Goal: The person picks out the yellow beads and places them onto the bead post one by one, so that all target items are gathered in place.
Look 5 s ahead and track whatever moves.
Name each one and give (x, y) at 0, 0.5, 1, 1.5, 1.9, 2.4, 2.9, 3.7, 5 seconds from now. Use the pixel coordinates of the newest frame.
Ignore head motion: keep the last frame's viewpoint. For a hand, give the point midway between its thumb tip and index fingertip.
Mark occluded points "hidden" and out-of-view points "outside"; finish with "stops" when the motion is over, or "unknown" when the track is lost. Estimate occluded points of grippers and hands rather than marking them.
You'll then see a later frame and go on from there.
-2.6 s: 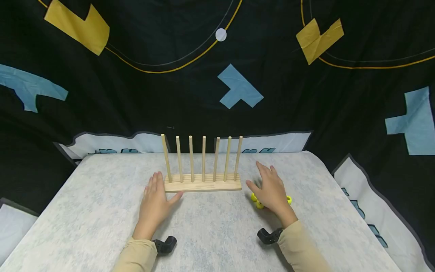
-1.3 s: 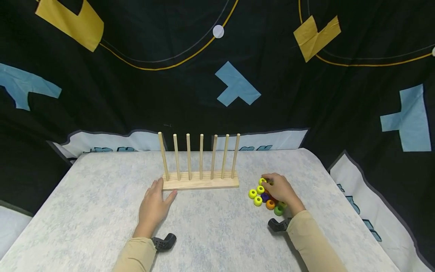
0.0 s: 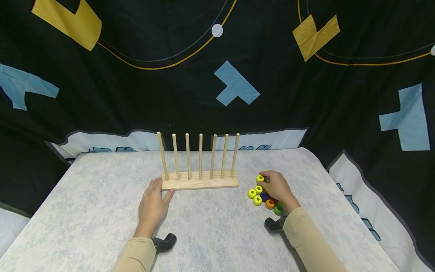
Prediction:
yellow bead: (260, 178) (257, 162) (249, 138) (240, 131) (237, 135) (237, 136) (238, 138) (232, 176) (232, 176)
right hand: (253, 176) (250, 162) (242, 138) (233, 130) (231, 135) (230, 136) (230, 138) (238, 141) (262, 181)

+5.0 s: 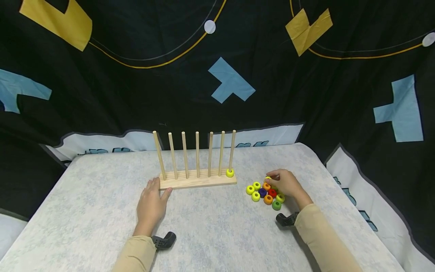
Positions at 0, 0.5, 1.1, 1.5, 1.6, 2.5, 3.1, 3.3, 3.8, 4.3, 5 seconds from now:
yellow bead: (268, 180) (269, 178) (268, 176) (267, 176) (267, 176) (250, 140) (237, 128) (235, 128) (233, 133) (234, 135) (230, 170)
right hand: (259, 177) (261, 175) (261, 175) (260, 175) (260, 175) (242, 140) (231, 127) (228, 127) (226, 132) (228, 135) (237, 137)

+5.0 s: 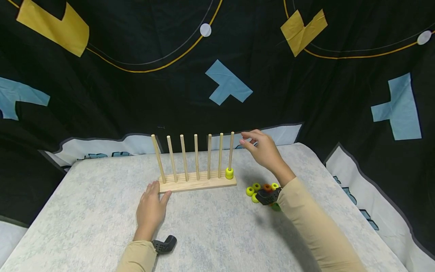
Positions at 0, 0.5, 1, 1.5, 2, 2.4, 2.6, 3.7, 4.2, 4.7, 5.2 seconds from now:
yellow bead: (275, 186) (275, 186) (275, 186) (274, 184) (274, 183) (273, 181) (272, 177) (246, 136) (234, 129) (233, 132) (233, 134)
right hand: (235, 138) (259, 147) (267, 174) (266, 181) (265, 181) (264, 180) (264, 176) (239, 136) (227, 128) (226, 130) (226, 132)

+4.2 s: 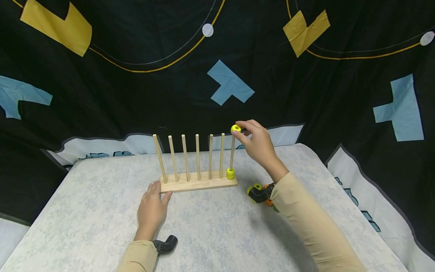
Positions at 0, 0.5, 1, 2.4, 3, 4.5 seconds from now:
yellow bead: (236, 129) (234, 132) (234, 134) (231, 167) stops
right hand: (229, 128) (227, 131) (228, 132) (232, 138) (254, 145) (276, 190)

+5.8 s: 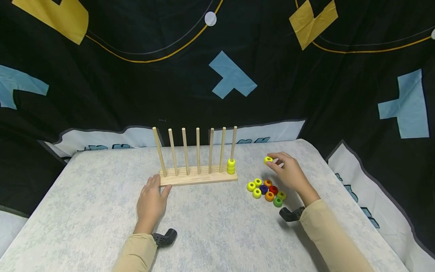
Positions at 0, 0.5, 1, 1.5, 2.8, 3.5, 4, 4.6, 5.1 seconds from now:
yellow bead: (268, 159) (247, 130) (237, 124) (235, 127) (236, 132) (235, 133) (232, 158) stops
right hand: (260, 158) (240, 129) (230, 124) (229, 127) (229, 131) (230, 132) (232, 133) (247, 139) (250, 169)

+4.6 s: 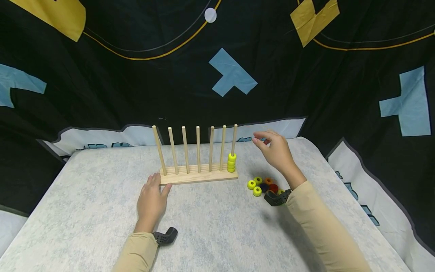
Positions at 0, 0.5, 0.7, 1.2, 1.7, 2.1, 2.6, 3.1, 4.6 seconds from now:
yellow bead: (258, 181) (258, 181) (258, 181) (257, 179) (256, 176) (256, 174) (253, 145) (245, 124) (236, 127)
right hand: (247, 138) (250, 168) (250, 174) (248, 176) (247, 174) (249, 172) (245, 144) (237, 122) (229, 126)

